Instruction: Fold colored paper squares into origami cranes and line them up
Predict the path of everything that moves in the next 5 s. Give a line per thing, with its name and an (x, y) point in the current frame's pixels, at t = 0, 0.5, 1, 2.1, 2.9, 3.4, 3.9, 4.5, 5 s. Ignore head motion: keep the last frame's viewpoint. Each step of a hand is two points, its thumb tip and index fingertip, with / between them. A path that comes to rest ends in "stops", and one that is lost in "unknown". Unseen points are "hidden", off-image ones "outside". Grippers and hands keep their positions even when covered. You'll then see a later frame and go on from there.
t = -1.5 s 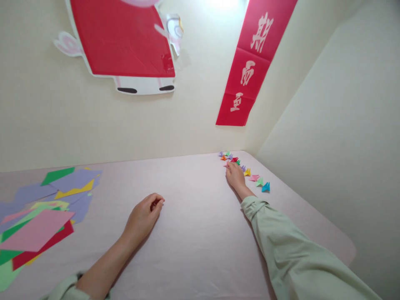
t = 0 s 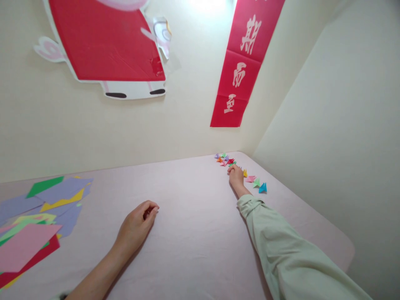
lavender paper square: (62, 189) (62, 189) (62, 189) (62, 189) (62, 189) (63, 188) (65, 187) (151, 196) (148, 202)
left hand: (159, 209)/(157, 212) (159, 209)/(157, 212) (153, 206)/(157, 207) (87, 199)/(95, 187) (59, 205)/(53, 200) unknown
right hand: (232, 172)/(226, 170) (225, 177)/(220, 178) (187, 192)/(181, 191) (153, 213)/(148, 205) (154, 213)/(148, 207) (155, 213)/(147, 209) (155, 212)/(148, 210) (164, 191)/(158, 195) (162, 199)/(158, 192)

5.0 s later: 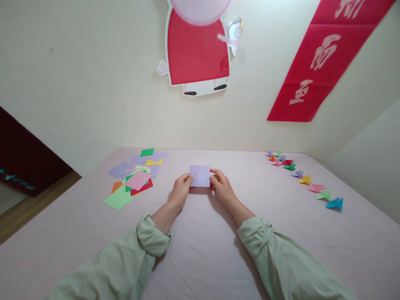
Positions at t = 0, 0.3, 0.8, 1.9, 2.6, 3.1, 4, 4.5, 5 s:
lavender paper square: (200, 176) (198, 174) (198, 178) (204, 179) (203, 180) (203, 179) (202, 180) (202, 180) (206, 182)
left hand: (195, 175)/(196, 179) (194, 175)/(195, 178) (194, 177)/(197, 175) (204, 181)/(205, 180) (203, 181)/(206, 181) (202, 180)/(205, 180) (202, 180)/(205, 179) (202, 180)/(205, 178) (197, 175)/(200, 175)
right hand: (211, 177)/(207, 171) (209, 185)/(198, 177) (204, 180)/(202, 184) (209, 177)/(213, 184) (208, 177)/(213, 184) (209, 176)/(212, 179) (210, 176)/(213, 178) (210, 176)/(213, 174) (214, 178)/(217, 183)

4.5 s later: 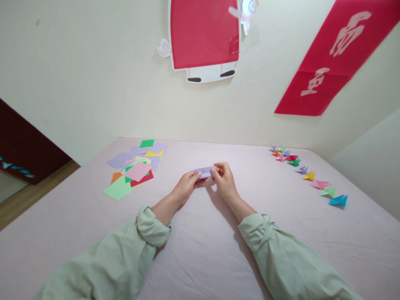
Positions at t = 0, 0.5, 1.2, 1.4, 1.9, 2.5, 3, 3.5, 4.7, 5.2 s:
lavender paper square: (204, 172) (208, 175) (217, 198) stops
left hand: (204, 173)/(207, 171) (199, 167)/(202, 168) (228, 231)/(223, 203) stops
right hand: (212, 169)/(215, 167) (216, 172)/(219, 177) (228, 195)/(229, 199) (229, 196)/(229, 199) (230, 196)/(230, 198) (230, 195)/(227, 194) (230, 195)/(228, 195) (231, 196)/(228, 195) (235, 204)/(227, 201) (236, 205)/(227, 200)

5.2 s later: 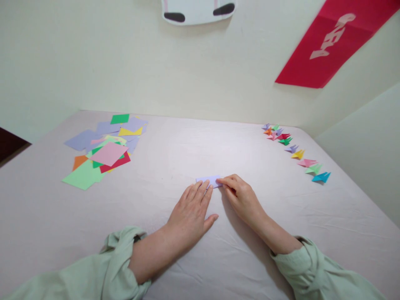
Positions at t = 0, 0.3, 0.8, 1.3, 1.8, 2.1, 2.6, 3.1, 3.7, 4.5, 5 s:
right hand: (225, 187)/(216, 182) (225, 186)/(216, 182) (225, 184)/(216, 182) (224, 185)/(217, 184) (224, 183)/(217, 183) (224, 184)/(217, 183) (224, 184)/(217, 183) (225, 183)/(217, 183) (224, 196)/(215, 190) (228, 191)/(223, 191) (227, 186)/(222, 172)

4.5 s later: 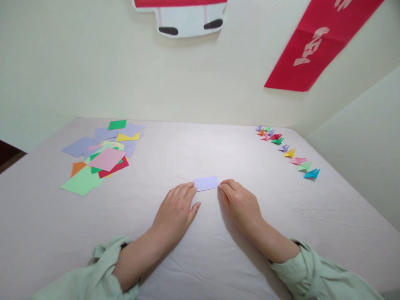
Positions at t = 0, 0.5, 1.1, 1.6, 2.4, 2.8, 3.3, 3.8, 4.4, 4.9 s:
lavender paper square: (206, 183) (207, 182) (201, 168) (194, 170) (199, 169) (198, 171) (198, 172) (197, 174) (197, 177) (198, 173)
left hand: (198, 202)/(198, 190) (201, 183)/(201, 181) (195, 168)/(191, 168) (193, 164)/(193, 169) (196, 169)/(199, 174) (198, 170)/(201, 176) (197, 170)/(201, 177) (194, 171)/(199, 170) (196, 173)/(198, 177) (194, 170)/(194, 173)
right hand: (225, 191)/(220, 191) (223, 186)/(219, 173) (202, 167)/(203, 173) (204, 175)/(198, 169) (202, 170)/(206, 175) (201, 171)/(205, 177) (201, 170)/(205, 171) (200, 172)/(203, 175) (200, 174)/(202, 176) (204, 170)/(206, 173)

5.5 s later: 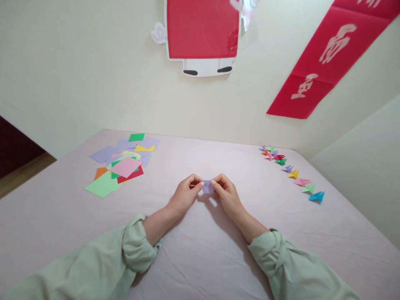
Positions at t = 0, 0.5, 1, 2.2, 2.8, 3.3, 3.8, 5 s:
left hand: (204, 183)/(203, 186) (206, 186)/(204, 189) (203, 182)/(202, 186) (206, 184)/(203, 186) (208, 190)/(206, 194) (209, 190)/(205, 196) (208, 188)/(205, 194) (206, 186)/(205, 189)
right hand: (211, 182)/(214, 187) (207, 186)/(210, 193) (208, 185)/(213, 197) (210, 187)/(211, 189) (210, 182)/(213, 186) (210, 182)/(214, 185) (209, 182)/(211, 181) (206, 187)/(209, 194)

